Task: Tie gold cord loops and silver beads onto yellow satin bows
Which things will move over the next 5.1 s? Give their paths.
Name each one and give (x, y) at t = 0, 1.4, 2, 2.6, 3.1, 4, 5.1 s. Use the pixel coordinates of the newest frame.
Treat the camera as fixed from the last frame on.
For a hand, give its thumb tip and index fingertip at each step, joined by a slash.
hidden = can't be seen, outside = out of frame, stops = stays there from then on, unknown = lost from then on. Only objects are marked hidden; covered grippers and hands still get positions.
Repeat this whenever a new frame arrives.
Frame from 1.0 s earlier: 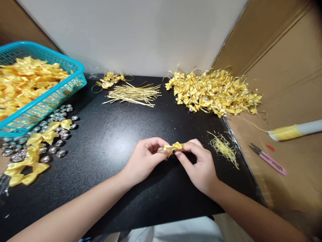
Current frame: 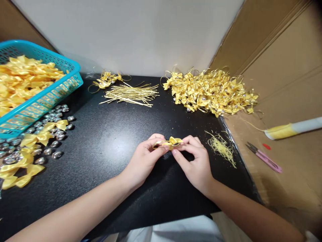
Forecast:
yellow satin bow with gold cord loop and silver bead: (172, 142) (170, 148) (169, 149) (168, 148) (166, 149) (167, 150) (170, 146)
left hand: (170, 146)/(170, 152) (167, 151)/(168, 154) (166, 152)/(165, 153) (165, 150)/(165, 153) (167, 151)/(163, 156) (167, 151)/(165, 156) (165, 150)/(165, 152)

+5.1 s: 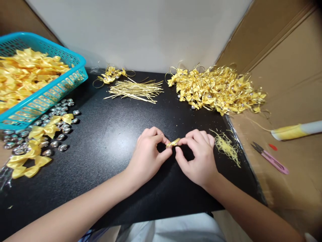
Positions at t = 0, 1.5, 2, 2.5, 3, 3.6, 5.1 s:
yellow satin bow with gold cord loop and silver bead: (174, 143) (174, 147) (172, 148) (175, 149) (172, 145) (174, 146) (174, 150)
left hand: (169, 146)/(168, 149) (177, 148)/(174, 150) (174, 152)/(172, 152) (172, 151)/(172, 151) (173, 149)/(171, 148) (172, 149)/(171, 147) (174, 152)/(172, 151)
right hand: (179, 145)/(179, 148) (179, 146)/(180, 153) (178, 147)/(180, 155) (182, 144)/(182, 152) (177, 143)/(176, 147) (193, 137)/(191, 141) (189, 142)/(188, 143)

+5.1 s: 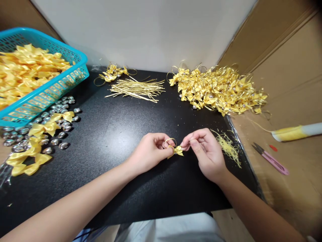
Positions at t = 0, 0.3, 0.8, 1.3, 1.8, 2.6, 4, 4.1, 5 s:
yellow satin bow with gold cord loop and silver bead: (176, 150) (175, 151) (173, 146) (168, 152) (169, 149) (173, 147) stops
left hand: (175, 151)/(173, 151) (176, 151)/(173, 151) (171, 141)/(165, 129) (180, 148)/(172, 150) (183, 152)/(183, 149) (174, 145)/(179, 148) (176, 149)/(177, 154) (176, 148)/(177, 155) (175, 146)/(174, 152)
right hand: (191, 141)/(191, 143) (188, 146)/(187, 147) (185, 146)/(185, 149) (184, 143)/(186, 148) (179, 146)/(178, 148) (177, 143)/(181, 145) (176, 145)/(177, 148) stops

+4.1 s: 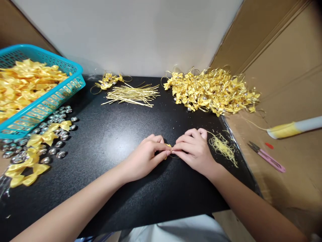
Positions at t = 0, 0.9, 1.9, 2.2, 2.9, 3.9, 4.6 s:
yellow satin bow with gold cord loop and silver bead: (168, 149) (169, 151) (163, 154) (162, 155) (163, 153) (162, 148) (158, 146)
pink thread snips: (267, 157) (267, 157) (267, 157) (267, 157) (267, 157) (266, 155) (174, 138)
left hand: (171, 152)/(173, 158) (170, 149)/(170, 156) (169, 149)/(168, 154) (169, 151)/(171, 153) (172, 146)/(168, 151) (158, 126)/(168, 132) (158, 123)/(167, 128)
right hand: (171, 149)/(173, 151) (170, 149)/(174, 150) (171, 147)/(176, 150) (170, 147)/(175, 150) (167, 152)/(167, 146) (270, 154)/(265, 156) (167, 142)/(174, 143)

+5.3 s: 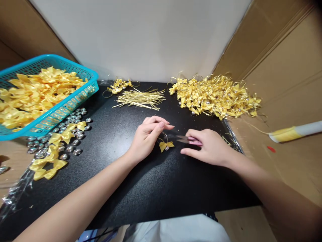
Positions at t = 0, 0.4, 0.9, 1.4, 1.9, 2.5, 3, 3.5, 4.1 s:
pink thread snips: (191, 141) (189, 146) (250, 155) (262, 156) (266, 160) stops
short gold cord offcut: hidden hidden (190, 156) (205, 157) (219, 166) hidden hidden hidden hidden
left hand: (165, 123)/(173, 128) (174, 134)/(183, 135) (189, 154)/(183, 158) (201, 155)/(199, 158) (220, 165)/(215, 170) (159, 145)/(162, 151) (149, 134)/(151, 141) (147, 132)/(149, 135) (162, 142)/(162, 140)
right hand: (180, 150)/(186, 146) (174, 147)/(176, 153) (237, 153)/(234, 150) (257, 154)/(256, 149) (222, 167)/(220, 168) (260, 140)/(259, 143) (268, 140)/(273, 135) (159, 142)/(164, 142) (166, 141)/(167, 145)

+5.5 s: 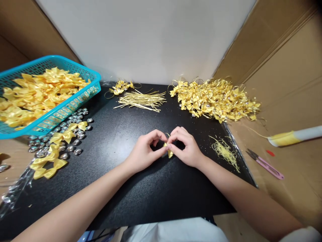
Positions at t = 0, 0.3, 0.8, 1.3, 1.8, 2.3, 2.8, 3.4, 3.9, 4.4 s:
yellow satin bow with gold cord loop and silver bead: (169, 150) (165, 149) (162, 148) (163, 146) (163, 146) (165, 149) (165, 149) (166, 149) (166, 146) (166, 146)
left hand: (170, 146)/(165, 144) (170, 146)/(168, 144) (171, 144)/(165, 141) (167, 140)/(160, 131) (167, 145)/(163, 140) (166, 145)/(162, 142) (165, 145)/(162, 147) (166, 145)/(167, 145) (166, 143)/(166, 145) (167, 142)/(166, 146)
right hand: (168, 144)/(169, 147) (169, 142)/(171, 144) (171, 138)/(173, 140) (171, 143)/(172, 148) (168, 144)/(170, 148) (168, 143)/(168, 145) stops

